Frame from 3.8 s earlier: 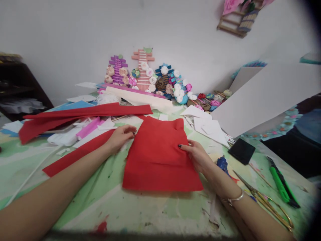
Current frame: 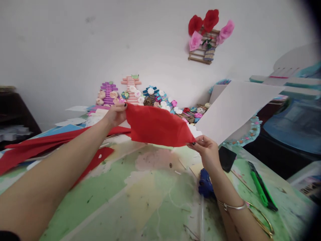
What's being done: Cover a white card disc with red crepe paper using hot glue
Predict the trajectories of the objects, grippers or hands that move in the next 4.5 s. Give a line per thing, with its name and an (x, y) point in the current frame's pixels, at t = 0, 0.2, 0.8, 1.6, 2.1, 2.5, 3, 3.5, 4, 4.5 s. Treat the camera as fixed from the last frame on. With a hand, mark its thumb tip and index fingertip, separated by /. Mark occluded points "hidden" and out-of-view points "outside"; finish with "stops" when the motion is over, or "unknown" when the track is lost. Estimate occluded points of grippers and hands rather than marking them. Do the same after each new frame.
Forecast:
red crepe paper sheet on card disc: (158, 126) (150, 143) (138, 171) (140, 162) (137, 161) (130, 155) (127, 154) (126, 155) (128, 155) (129, 159)
left hand: (132, 104)/(131, 105) (107, 121)/(112, 121) unknown
right hand: (191, 143)/(196, 143) (184, 158)/(186, 155) (179, 185)/(164, 183) outside/(147, 224) (153, 209)/(150, 219) (151, 176)/(146, 185) (143, 160)/(142, 164) (146, 154)/(149, 159) (144, 159)/(147, 163) (145, 194)/(142, 174)

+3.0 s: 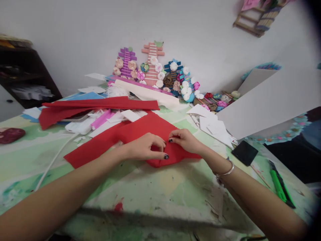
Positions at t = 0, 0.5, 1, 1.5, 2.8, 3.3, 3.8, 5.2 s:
red crepe paper sheet on card disc: (156, 131) (156, 131) (158, 133) (160, 137) (164, 156) (163, 155) (167, 155) (174, 149)
white power cord: (41, 179) (41, 179) (41, 179) (41, 179) hidden hidden outside outside
left hand: (167, 157)/(159, 159) (164, 157)/(160, 159) (154, 160)/(153, 161) (152, 164)/(153, 167) unknown
right hand: (170, 139)/(169, 143) (176, 135)/(177, 139) (172, 139)/(174, 143) (176, 171)/(172, 153) (190, 186)/(181, 185) (189, 185)/(181, 186) (183, 190)/(178, 194) (174, 194)/(178, 186)

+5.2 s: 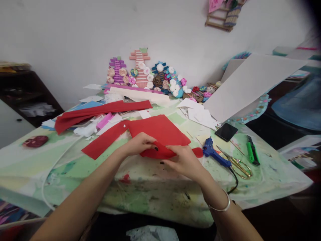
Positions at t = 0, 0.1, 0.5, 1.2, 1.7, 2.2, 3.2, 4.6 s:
red crepe paper sheet on card disc: (160, 133) (159, 132) (157, 135) (157, 135) (162, 143) stops
blue hot glue gun: (213, 152) (213, 152) (213, 152) (213, 152) (212, 151) (212, 148) (178, 175) (188, 173)
left hand: (155, 146)/(160, 150) (157, 147)/(161, 150) (151, 157)/(156, 151) (156, 159)/(156, 162) (154, 165)/(158, 167) (155, 168)/(158, 170) (153, 167)/(156, 171) (153, 167)/(155, 170)
right hand: (162, 160)/(166, 156) (164, 152)/(169, 156) (170, 146)/(178, 150) (176, 156)/(177, 158) (224, 158)/(223, 151) (213, 154)/(217, 149) (176, 182)/(175, 182) (184, 179)/(184, 180)

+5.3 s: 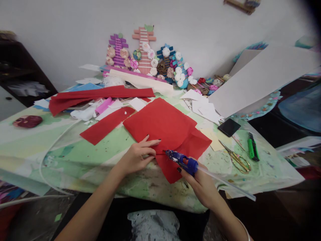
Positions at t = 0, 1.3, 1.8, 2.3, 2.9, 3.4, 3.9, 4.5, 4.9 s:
red crepe paper sheet on card disc: (165, 131) (166, 132) (161, 125) (161, 123) (161, 122) (163, 124) (169, 125) stops
blue hot glue gun: (184, 162) (229, 146) stops
left hand: (154, 154)/(156, 157) (150, 149)/(153, 152) (153, 148)/(152, 152) (154, 147)/(154, 150) (154, 154)/(163, 149) (161, 141)/(156, 126) (161, 136)/(158, 122) (160, 144)/(179, 132) (170, 148)/(170, 150)
right hand: (181, 168)/(179, 167) (177, 168)/(168, 159) (170, 137)/(176, 143) (170, 137)/(169, 136) (172, 136)/(170, 137) (172, 135)/(171, 138) (184, 147)/(182, 138) (203, 151)/(197, 151) (202, 141)/(197, 138)

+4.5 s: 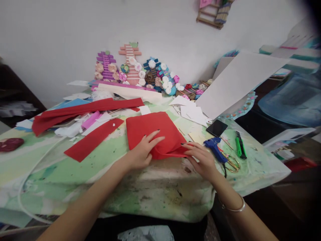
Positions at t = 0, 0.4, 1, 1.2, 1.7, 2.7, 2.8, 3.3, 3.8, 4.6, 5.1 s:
red crepe paper sheet on card disc: (154, 134) (154, 132) (154, 135) (155, 135) (155, 134) (160, 132) (160, 132) (160, 135) (160, 135) (159, 127) (158, 121)
blue hot glue gun: (215, 147) (215, 147) (215, 147) (215, 147) (215, 147) (215, 147) (215, 147) (215, 148) (215, 145) (233, 145) (210, 146)
left hand: (147, 154)/(165, 139) (157, 156)/(157, 158) (150, 150)/(157, 149) (151, 147)/(155, 146) (152, 140)/(148, 146) (147, 139)/(150, 138) (143, 137)/(146, 137) (142, 150)/(150, 138) (150, 152)/(154, 153) (145, 133)/(149, 136) (141, 119)/(143, 120)
right hand: (188, 155)/(183, 156) (185, 146)/(180, 143) (176, 145)/(174, 147) (173, 142)/(174, 146) (169, 143)/(171, 147) (168, 145)/(164, 144) (187, 142)/(183, 141) (214, 156)/(219, 151) (216, 151)/(219, 147) (225, 155)/(229, 148) (213, 153)/(215, 147)

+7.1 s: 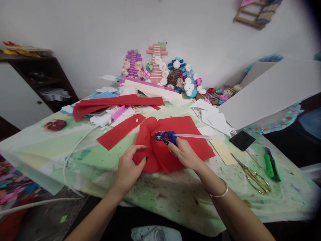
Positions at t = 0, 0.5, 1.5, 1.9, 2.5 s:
blue hot glue gun: (167, 137) (166, 139) (174, 152) (177, 153) (194, 136)
left hand: (144, 156)/(146, 148) (144, 157)/(145, 146) (144, 156)/(145, 145) (144, 156)/(145, 145) (138, 141)/(140, 129)
right hand: (167, 142)/(170, 148) (166, 144)/(168, 150) (173, 158)/(169, 156) (178, 160)/(179, 165) (183, 142)/(185, 135)

